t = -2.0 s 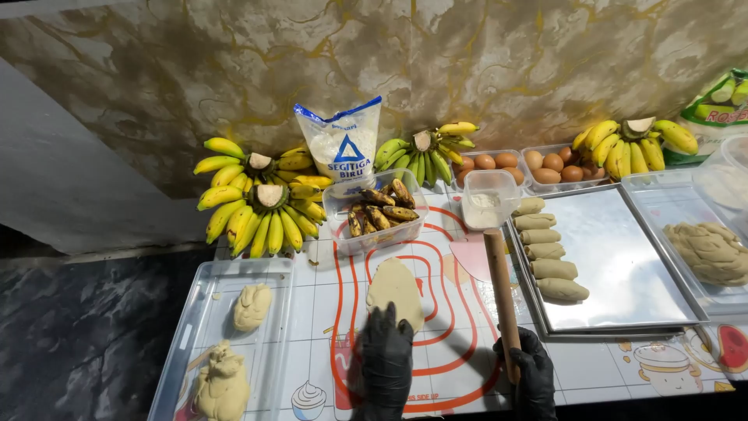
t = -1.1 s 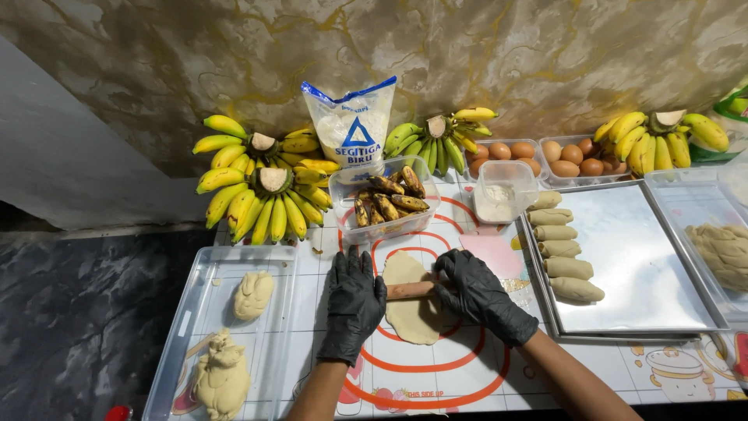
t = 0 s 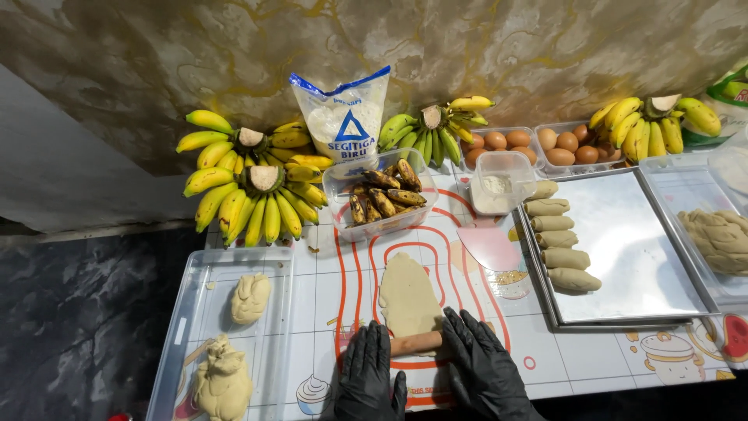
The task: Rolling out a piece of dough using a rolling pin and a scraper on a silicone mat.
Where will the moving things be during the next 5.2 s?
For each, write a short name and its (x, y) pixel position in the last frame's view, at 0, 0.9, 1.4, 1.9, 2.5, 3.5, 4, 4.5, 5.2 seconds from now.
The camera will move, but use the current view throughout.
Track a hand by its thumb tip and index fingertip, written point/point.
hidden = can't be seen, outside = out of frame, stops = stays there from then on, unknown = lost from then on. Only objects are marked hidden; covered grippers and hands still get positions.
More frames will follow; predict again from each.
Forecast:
wooden rolling pin: (415, 343) (403, 319) (413, 347) (401, 324) (402, 335) (412, 319) (415, 339) (429, 366) (419, 343)
flattened oval dough sheet: (410, 303) (404, 307) (405, 309) (403, 310) (404, 312) (414, 326) stops
left hand: (399, 359)/(379, 317) (386, 312)/(375, 273) (395, 366)/(377, 323) (381, 315)/(363, 279) (379, 334)/(370, 293) (392, 302)/(370, 268) (411, 344)/(396, 302) (428, 401)/(415, 355) (405, 347)/(389, 312)
right hand: (456, 362)/(446, 322) (422, 306)/(421, 270) (434, 362)/(426, 315) (419, 292)/(422, 259) (423, 315)/(425, 274) (422, 279)/(431, 244) (427, 323)/(438, 273) (457, 378)/(461, 332) (439, 327)/(438, 282)

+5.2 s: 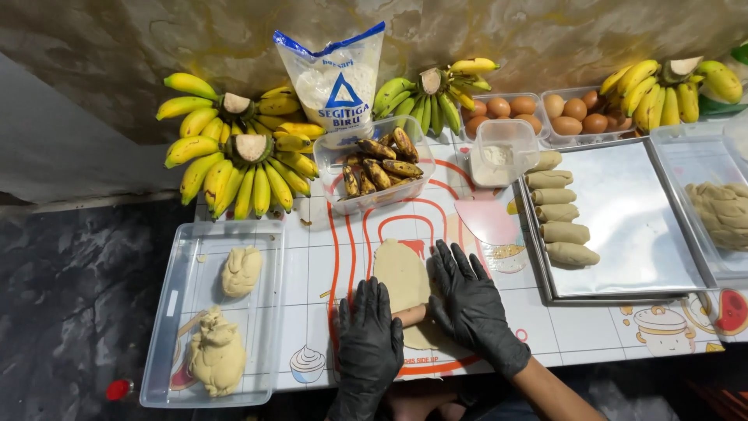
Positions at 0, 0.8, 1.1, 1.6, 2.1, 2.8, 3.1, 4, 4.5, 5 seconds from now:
wooden rolling pin: (411, 315) (437, 322) (497, 282) (496, 267) (499, 258) (490, 255) (417, 249) (401, 230) (404, 247) (403, 240)
flattened oval dough sheet: (407, 292) (410, 301) (415, 295) (425, 297) (415, 295) (422, 263) stops
left hand: (397, 318)/(382, 283) (380, 296)/(373, 262) (425, 306)/(379, 252) (441, 287)/(412, 238) (419, 231)/(408, 215) (414, 215)/(426, 193) (352, 237)/(353, 224) (378, 215)/(361, 201) (386, 247)/(370, 221) (383, 238)/(367, 212)
right hand: (432, 299)/(432, 254) (476, 320)/(476, 305) (531, 314)/(547, 292) (518, 300)/(517, 278) (517, 290)/(515, 268) (513, 283)/(510, 264) (455, 257)/(454, 244) (422, 212)/(430, 182) (431, 236)/(440, 199) (422, 218)/(434, 181)

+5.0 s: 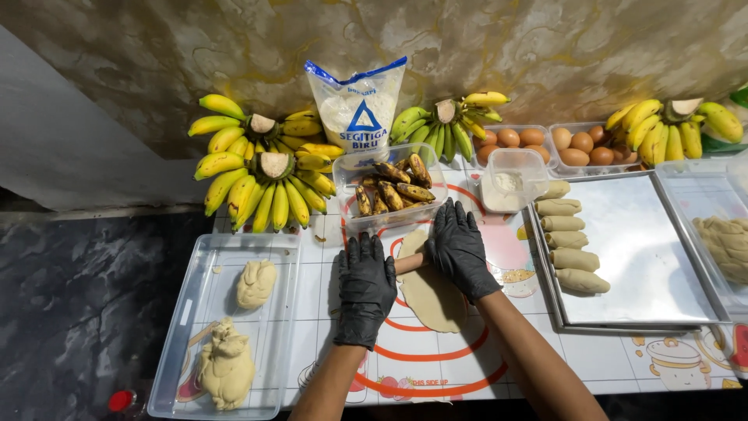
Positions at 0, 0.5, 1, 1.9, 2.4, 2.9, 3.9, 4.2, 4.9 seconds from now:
wooden rolling pin: (409, 263) (415, 301) (413, 282) (409, 314) (411, 320) (425, 350) (419, 335) (423, 357) (426, 342)
flattened oval dough sheet: (428, 284) (425, 284) (428, 292) (432, 295) (427, 296) (432, 300) stops
left hand: (390, 260)/(375, 235) (400, 331)/(396, 294) (392, 289)/(388, 265) (390, 309)/(385, 296) (395, 314)/(384, 279) (406, 372)/(391, 326) (397, 343)/(388, 298) (401, 361)/(388, 316) (417, 354)/(405, 318)
right hand: (428, 243)/(440, 207) (454, 304)/(455, 266) (438, 259)/(440, 225) (454, 303)/(455, 268) (440, 297)/(448, 252) (457, 348)/(468, 297) (453, 318)/(459, 276) (458, 351)/(465, 305) (449, 318)/(460, 270)

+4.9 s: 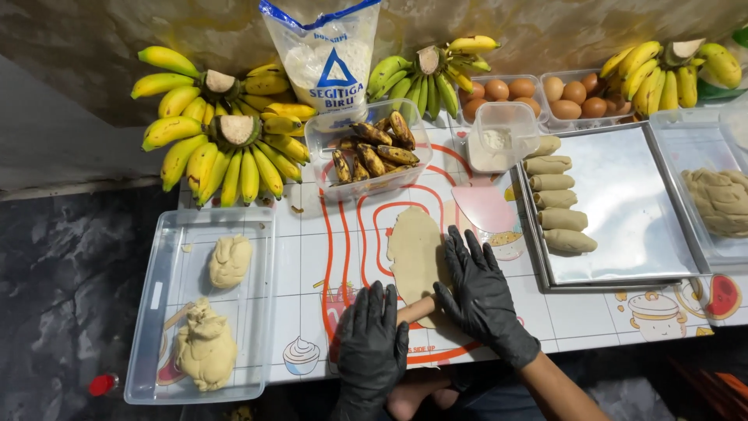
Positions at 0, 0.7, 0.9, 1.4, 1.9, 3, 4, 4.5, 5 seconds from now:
wooden rolling pin: (413, 311) (411, 280) (414, 278) (429, 308) (422, 295) (434, 306) (425, 325) (401, 269) (404, 260)
flattened oval dough sheet: (420, 268) (426, 277) (426, 282) (423, 267) (423, 271) (427, 272) (422, 271) (427, 276) (432, 277)
left hand: (403, 324)/(390, 288) (389, 265)/(368, 230) (401, 268)/(378, 236) (445, 336)/(417, 289) (402, 293)/(386, 250) (425, 315)/(412, 270) (421, 334)/(399, 291) (354, 232)/(338, 199) (382, 227)/(360, 190)
right hand: (436, 286)/(446, 237) (420, 230)/(429, 191) (415, 230)/(424, 192) (448, 279)/(455, 231) (435, 255)/(440, 211) (468, 271)/(465, 236) (450, 311)/(464, 264) (428, 191)/(435, 161) (419, 217)/(432, 179)

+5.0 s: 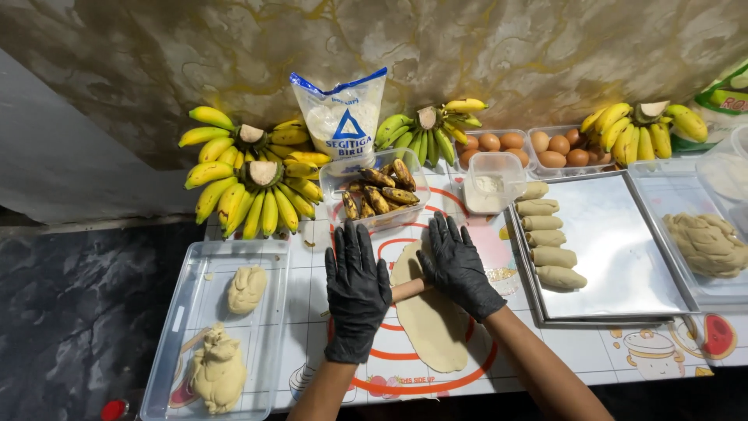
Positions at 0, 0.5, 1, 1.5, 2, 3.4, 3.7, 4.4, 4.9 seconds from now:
wooden rolling pin: (403, 291) (399, 285) (400, 265) (401, 262) (415, 247) (493, 199) (509, 193) (470, 207) (422, 292)
flattened oval dough sheet: (429, 309) (427, 308) (426, 303) (427, 307) (427, 306) (449, 332) (462, 269) (421, 277) (426, 281)
left hand: (383, 259)/(364, 226) (388, 259)/(354, 230) (372, 226)/(349, 200) (375, 225)/(352, 196) (401, 283)/(401, 262) (457, 293)/(463, 282) (468, 229)/(472, 227) (430, 334)/(433, 320) (411, 300)/(397, 275)
right hand: (419, 253)/(430, 220) (424, 253)/(433, 216) (419, 225)/(432, 191) (424, 224)/(428, 220) (451, 252)/(447, 236) (505, 226)/(517, 213) (514, 224)/(526, 213) (493, 233)/(492, 217) (460, 292)/(454, 288)

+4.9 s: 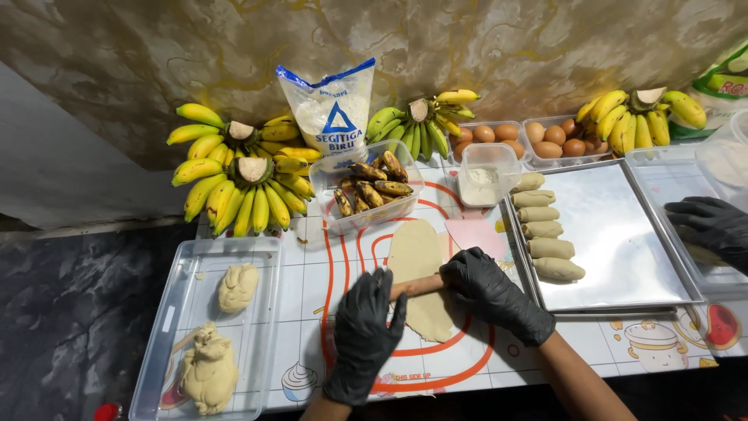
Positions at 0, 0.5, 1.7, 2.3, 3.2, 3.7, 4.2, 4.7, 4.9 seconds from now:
wooden rolling pin: (415, 287) (421, 300) (432, 322) (433, 339) (297, 284) stops
flattened oval dough sheet: (418, 275) (419, 279) (420, 286) (416, 295) stops
pink plastic dough scraper: (475, 236) (475, 236) (475, 236) (475, 236) (475, 236) (461, 238) (437, 245) (411, 239) (408, 239)
left hand: (402, 295)/(388, 269) (411, 296)/(404, 255) (433, 357)/(416, 301) (398, 351)/(395, 317) (317, 331)/(315, 304) (317, 325)/(309, 296) (377, 300)/(367, 263) (386, 285)/(393, 254) (391, 289)/(394, 255)
right hand: (454, 286)/(448, 281) (441, 287)/(440, 253) (453, 323)/(450, 285) (477, 360)/(475, 343) (429, 279)/(430, 258) (453, 258)/(471, 235) (442, 245)/(448, 243) (418, 245)/(433, 202) (417, 244)/(430, 201)

